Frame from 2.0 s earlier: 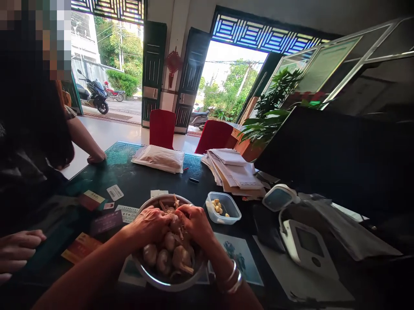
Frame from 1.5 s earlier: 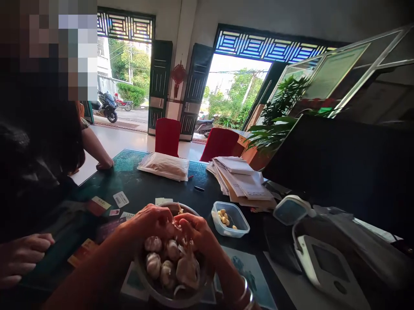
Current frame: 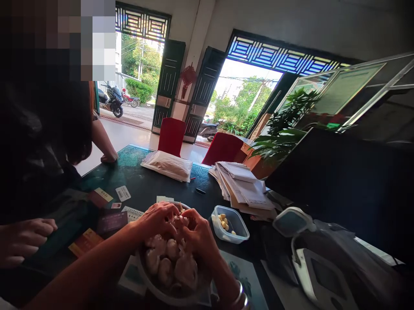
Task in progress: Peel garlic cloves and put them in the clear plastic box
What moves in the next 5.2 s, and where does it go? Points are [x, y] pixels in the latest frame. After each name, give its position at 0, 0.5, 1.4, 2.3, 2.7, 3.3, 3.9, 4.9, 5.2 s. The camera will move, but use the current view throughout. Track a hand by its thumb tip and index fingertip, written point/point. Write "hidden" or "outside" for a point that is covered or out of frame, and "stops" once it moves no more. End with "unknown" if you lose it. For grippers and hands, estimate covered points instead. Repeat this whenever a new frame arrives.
garlic bulb: [180, 222] [174, 225] [173, 227] [175, 225] [175, 224] [174, 227] [178, 229] [174, 236] [177, 235]
left hand: [176, 231]/[177, 218] [174, 225]/[175, 226] [173, 225]/[175, 229] [172, 225]/[175, 227] [173, 224]/[175, 229] [166, 231]/[162, 236] [171, 237]/[168, 241] [165, 249]/[161, 252] [166, 248]/[161, 255]
right hand: [178, 221]/[181, 221] [173, 228]/[175, 225] [171, 228]/[175, 229] [177, 229]/[177, 229] [176, 228]/[177, 231] [179, 224]/[177, 226] [183, 223]/[180, 226] [177, 230]/[171, 229] [179, 225]/[174, 221]

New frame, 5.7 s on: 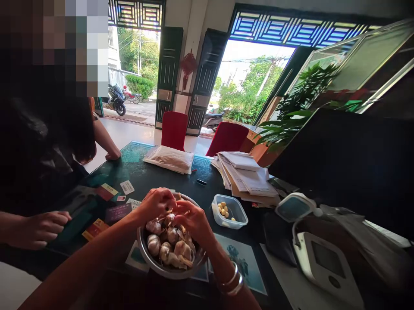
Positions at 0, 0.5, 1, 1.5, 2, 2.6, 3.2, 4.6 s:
left hand: [173, 201]/[174, 205] [183, 212]/[185, 211] [181, 209]/[178, 209] [179, 213]/[177, 212] [180, 212]/[181, 211] [180, 211]/[179, 210] [180, 210]/[182, 211] [175, 210]/[174, 212]
right hand: [174, 215]/[173, 205] [183, 208]/[178, 214] [181, 209]/[178, 209] [181, 208]/[178, 213] [184, 209]/[183, 214] [180, 207]/[178, 210] [185, 209]/[184, 214] [180, 209]/[176, 210]

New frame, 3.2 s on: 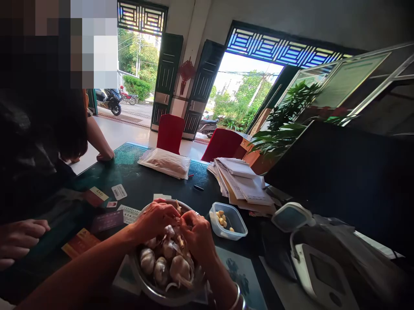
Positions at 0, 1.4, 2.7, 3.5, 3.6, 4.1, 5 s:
left hand: [178, 220]/[180, 221] [172, 219]/[171, 222] stops
right hand: [183, 219]/[182, 224] [178, 220]/[174, 220] [177, 219]/[175, 223] [178, 219]/[176, 223] [178, 219]/[175, 222] [177, 219]/[176, 227] [177, 219]/[176, 225]

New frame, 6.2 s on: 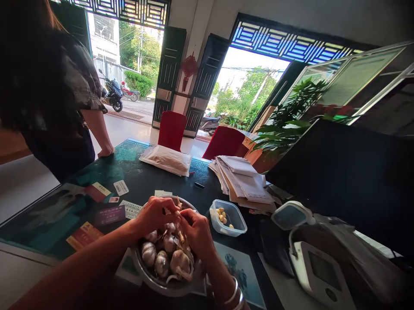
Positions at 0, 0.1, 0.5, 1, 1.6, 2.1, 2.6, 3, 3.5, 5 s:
left hand: [178, 218]/[177, 214] [178, 217]/[175, 213] [175, 216]/[174, 215] [177, 219]/[180, 209] [177, 219]/[178, 213] [176, 220]/[178, 215] [179, 218]/[184, 202] [180, 216]/[183, 206] [176, 217]/[182, 200] [178, 216]/[181, 210]
right hand: [179, 214]/[176, 219] [181, 213]/[178, 217] [177, 215]/[175, 215] [178, 215]/[176, 217] [179, 216]/[176, 218] [180, 216]/[177, 219] [182, 214]/[179, 218] [185, 214]/[182, 217] [181, 215]/[176, 210] [185, 212]/[181, 215]

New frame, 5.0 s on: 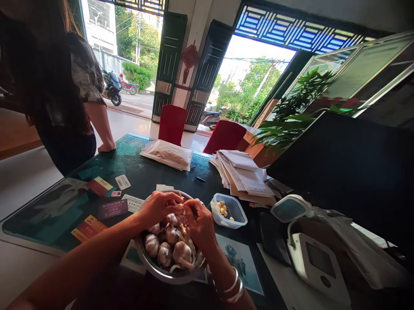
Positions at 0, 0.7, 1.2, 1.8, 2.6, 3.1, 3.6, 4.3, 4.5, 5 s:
left hand: [180, 210]/[183, 203] [183, 211]/[186, 202] [183, 211]/[186, 201] [183, 212]/[187, 203] [180, 213]/[185, 203] [182, 209]/[186, 203] [178, 202]/[183, 203] stops

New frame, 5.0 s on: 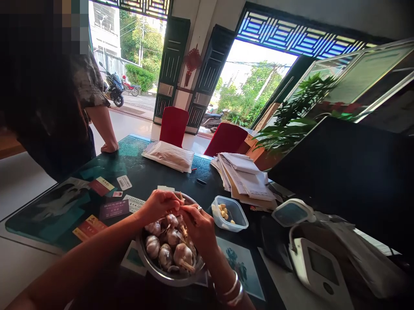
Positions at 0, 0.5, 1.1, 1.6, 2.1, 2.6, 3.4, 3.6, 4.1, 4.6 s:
left hand: [180, 203]/[182, 205] [184, 205]/[184, 205] [183, 209]/[181, 210] [183, 207]/[183, 207] [183, 210]/[183, 210] [183, 208]/[185, 206] [181, 210]/[186, 205] [179, 211]/[186, 204] [181, 209]/[185, 203] [180, 213]/[188, 206]
right hand: [183, 211]/[179, 210] [185, 210]/[180, 208] [185, 212]/[180, 212] [184, 212]/[180, 213] [186, 211]/[182, 214] [186, 210]/[182, 213] [191, 208]/[188, 212] [191, 208]/[187, 213] [184, 208]/[180, 211] [187, 209]/[185, 216]

